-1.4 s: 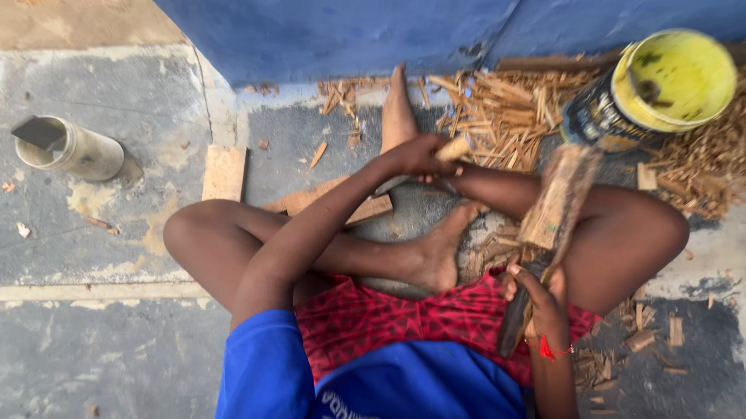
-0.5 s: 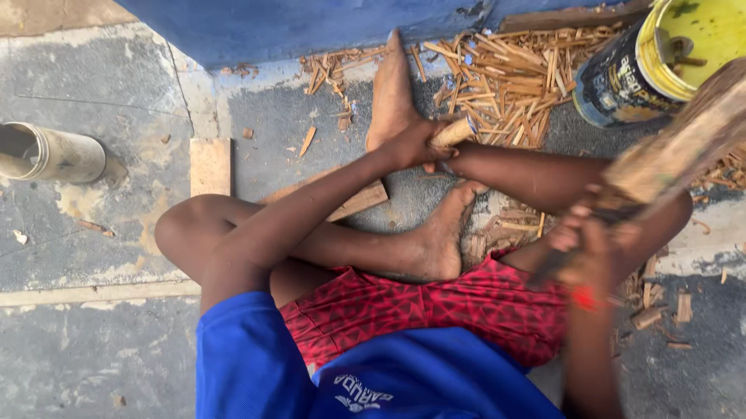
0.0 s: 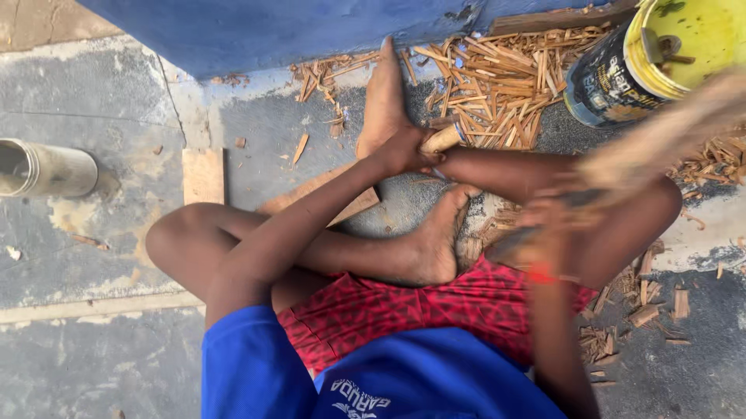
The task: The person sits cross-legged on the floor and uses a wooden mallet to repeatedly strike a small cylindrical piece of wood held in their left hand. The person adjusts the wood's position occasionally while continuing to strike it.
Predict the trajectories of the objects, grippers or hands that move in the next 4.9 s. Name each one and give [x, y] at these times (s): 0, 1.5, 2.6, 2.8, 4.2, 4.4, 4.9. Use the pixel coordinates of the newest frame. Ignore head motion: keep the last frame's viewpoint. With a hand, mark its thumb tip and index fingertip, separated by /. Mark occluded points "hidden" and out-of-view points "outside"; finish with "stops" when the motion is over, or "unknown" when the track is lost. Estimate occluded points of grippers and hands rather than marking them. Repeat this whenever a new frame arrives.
wooden mallet: [635, 163] [501, 215] [490, 211] [492, 211] [439, 144] [388, 146] [372, 152]
chisel with cylindrical wooden handle: [428, 148] [332, 141] [315, 137] [307, 149] [311, 130] stops
left hand: [439, 162]/[442, 145] [361, 136]/[348, 136] [331, 146]/[328, 116] [337, 145]/[302, 128] [337, 122]/[321, 120] stops
right hand: [543, 210]/[540, 202] [482, 263]/[487, 250] [472, 258]/[479, 239] [473, 257]/[480, 240] [415, 254]/[428, 214] [395, 254]/[404, 196] [383, 248]/[390, 189]

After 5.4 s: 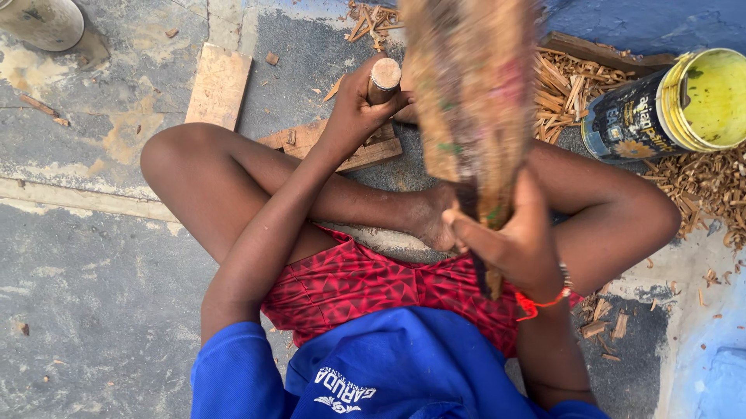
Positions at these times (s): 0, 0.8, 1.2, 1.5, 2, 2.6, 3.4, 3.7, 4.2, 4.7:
wooden mallet: [476, 122] [435, 111] [524, 143] [486, 209] [469, 205] [472, 209] [496, 193] [540, 137] [683, 145] [524, 151]
chisel with cylindrical wooden handle: [379, 93] [372, 74] [368, 65] [372, 77] [311, 64] [376, 80] [353, 102] [369, 103] [388, 94] [397, 88]
left hand: [411, 97]/[397, 81] [406, 87]/[395, 69] [400, 49]/[387, 67] [405, 61]/[396, 70] [312, 14]/[307, 23] [413, 71]/[392, 80] [389, 91]/[373, 103] [403, 98]/[384, 103] [414, 106]/[408, 94] [424, 101]/[422, 92]
right hand: [452, 217]/[468, 169] [441, 185]/[454, 149] [478, 208]/[483, 196] [457, 245]/[457, 238] [444, 249]/[445, 246] [445, 253]/[448, 250] [458, 244]/[464, 240] [478, 228]/[487, 211] [545, 228]/[566, 206] [487, 236]/[487, 216]

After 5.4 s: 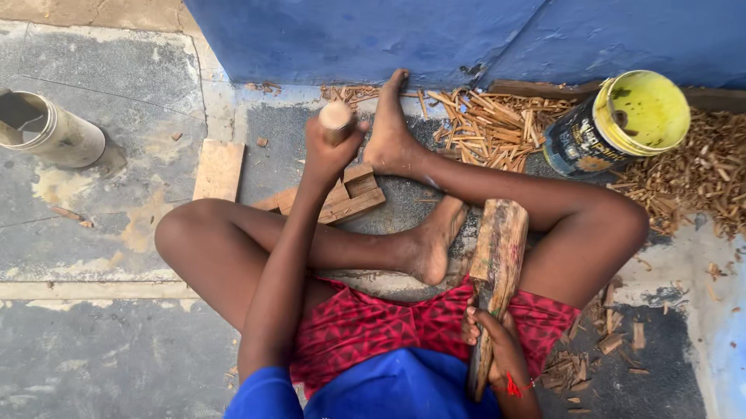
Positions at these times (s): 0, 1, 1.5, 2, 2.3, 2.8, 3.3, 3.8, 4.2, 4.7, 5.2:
wooden mallet: [495, 277] [469, 275] [468, 279] [467, 282] [465, 281] [466, 281] [610, 213] [543, 170] [463, 218] [611, 216] [668, 237]
chisel with cylindrical wooden handle: [336, 132] [381, 155] [375, 145] [380, 158] [385, 161] [387, 171] [390, 167] [401, 159] [407, 158] [410, 166] [413, 171]
left hand: [367, 123]/[356, 129] [406, 156]/[395, 153] [392, 150]/[387, 124] [404, 162]/[399, 153] [409, 164]/[408, 157] [404, 179]/[416, 170] [420, 183]/[418, 168] [423, 172]/[424, 163] [423, 170]/[428, 163] [425, 181]/[429, 170] [427, 187]/[435, 174]
right hand: [473, 313]/[470, 304] [455, 319]/[451, 311] [453, 323]/[451, 313] [451, 329]/[451, 323] [449, 329]/[448, 321] [452, 331]/[451, 324] [528, 280]/[542, 263] [506, 262]/[518, 245] [445, 282]/[446, 266] [582, 239]/[551, 231] [587, 255]/[578, 239]

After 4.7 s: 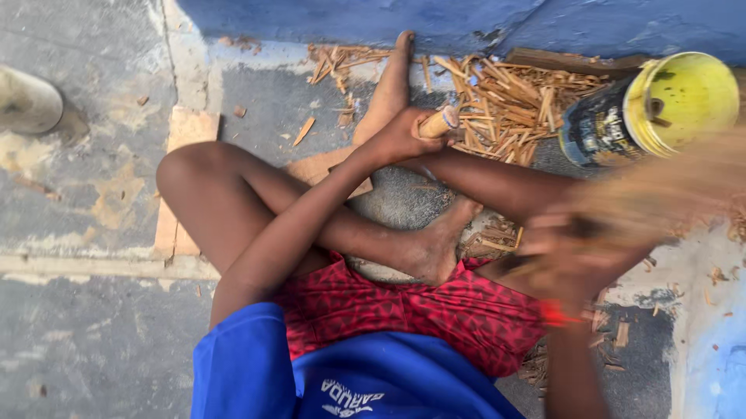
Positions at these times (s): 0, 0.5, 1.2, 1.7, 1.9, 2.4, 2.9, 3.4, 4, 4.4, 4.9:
wooden mallet: [647, 200] [704, 226] [484, 210] [613, 201] [510, 192] [485, 199] [467, 185] [468, 183] [490, 196] [561, 248] [547, 258]
chisel with cylindrical wooden handle: [427, 129] [429, 135] [424, 149] [419, 141] [416, 142] [417, 146] [412, 141] [410, 147] [403, 136] [417, 142] [458, 132]
left hand: [442, 147]/[447, 135] [442, 154]/[453, 140] [439, 168]/[447, 158] [437, 161]/[443, 145] [435, 163]/[439, 144] [436, 165]/[442, 154] [434, 163]/[433, 154] [428, 163]/[431, 156] [420, 155]/[422, 144] [438, 159]/[434, 157] [482, 147]/[470, 145]
right hand: [609, 222]/[577, 211] [610, 238]/[602, 220] [483, 266]/[478, 256] [525, 231]/[532, 219] [501, 253]/[503, 240] [476, 268]/[477, 251] [454, 247]/[454, 232] [456, 248]/[456, 237] [473, 250]/[469, 236] [520, 296]/[522, 281] [506, 299]/[510, 288]

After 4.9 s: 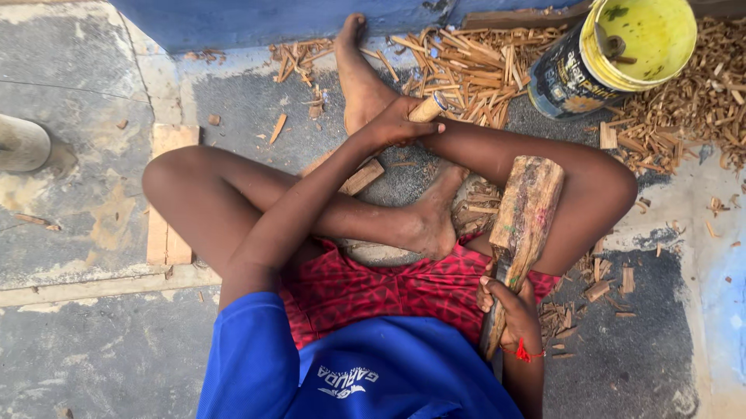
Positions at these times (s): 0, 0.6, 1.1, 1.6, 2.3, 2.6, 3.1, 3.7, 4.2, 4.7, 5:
wooden mallet: [521, 233] [497, 117] [453, 146] [445, 154] [431, 215] [422, 212] [419, 210] [426, 168] [361, 120] [554, 55] [440, 195]
chisel with cylindrical wooden handle: [415, 116] [404, 104] [395, 121] [395, 113] [265, 163] [283, 164] [317, 123] [337, 139] [332, 124] [327, 110] [371, 101]
left hand: [440, 129]/[430, 128] [424, 117]/[421, 117] [417, 135]/[426, 118] [408, 128]/[413, 118] [302, 144]/[288, 138] [315, 150]/[310, 145] [342, 115]/[342, 108] [355, 132]/[364, 126] [356, 120]/[354, 106] [350, 110]/[358, 105] [389, 109]/[392, 99]
right hand: [484, 280]/[487, 268] [480, 193]/[478, 180] [451, 211]/[449, 205] [454, 216]/[456, 205] [418, 263]/[424, 253] [413, 262]/[418, 252] [409, 263]/[415, 251] [413, 233]/[424, 217] [387, 211]/[397, 189] [477, 176]/[492, 156] [423, 244]/[431, 235]

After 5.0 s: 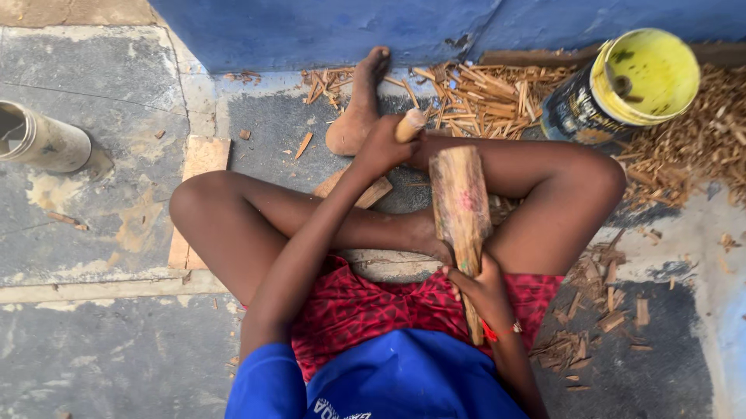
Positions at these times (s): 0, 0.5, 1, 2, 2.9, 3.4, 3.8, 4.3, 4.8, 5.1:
wooden mallet: [463, 221] [483, 210] [480, 212] [554, 161] [535, 166] [569, 160] [546, 159] [548, 166] [504, 172] [583, 145]
chisel with cylindrical wooden handle: [402, 134] [338, 129] [404, 143] [415, 146] [423, 138] [434, 142] [427, 141] stops
left hand: [418, 142]/[421, 133] [383, 131]/[378, 126] [423, 144]/[431, 136] [433, 151]/[438, 146] [434, 149]/[440, 143] [443, 154]/[450, 146] [436, 152]/[443, 147] [436, 157]/[444, 150] stops
right hand: [446, 267]/[453, 258] [458, 256]/[465, 251] [455, 258]/[463, 248] [498, 244]/[505, 238] [511, 246]/[517, 233] [524, 218]/[525, 203] [519, 225]/[525, 213] [504, 227]/[511, 219] [491, 227]/[491, 219] [516, 201]/[523, 187]

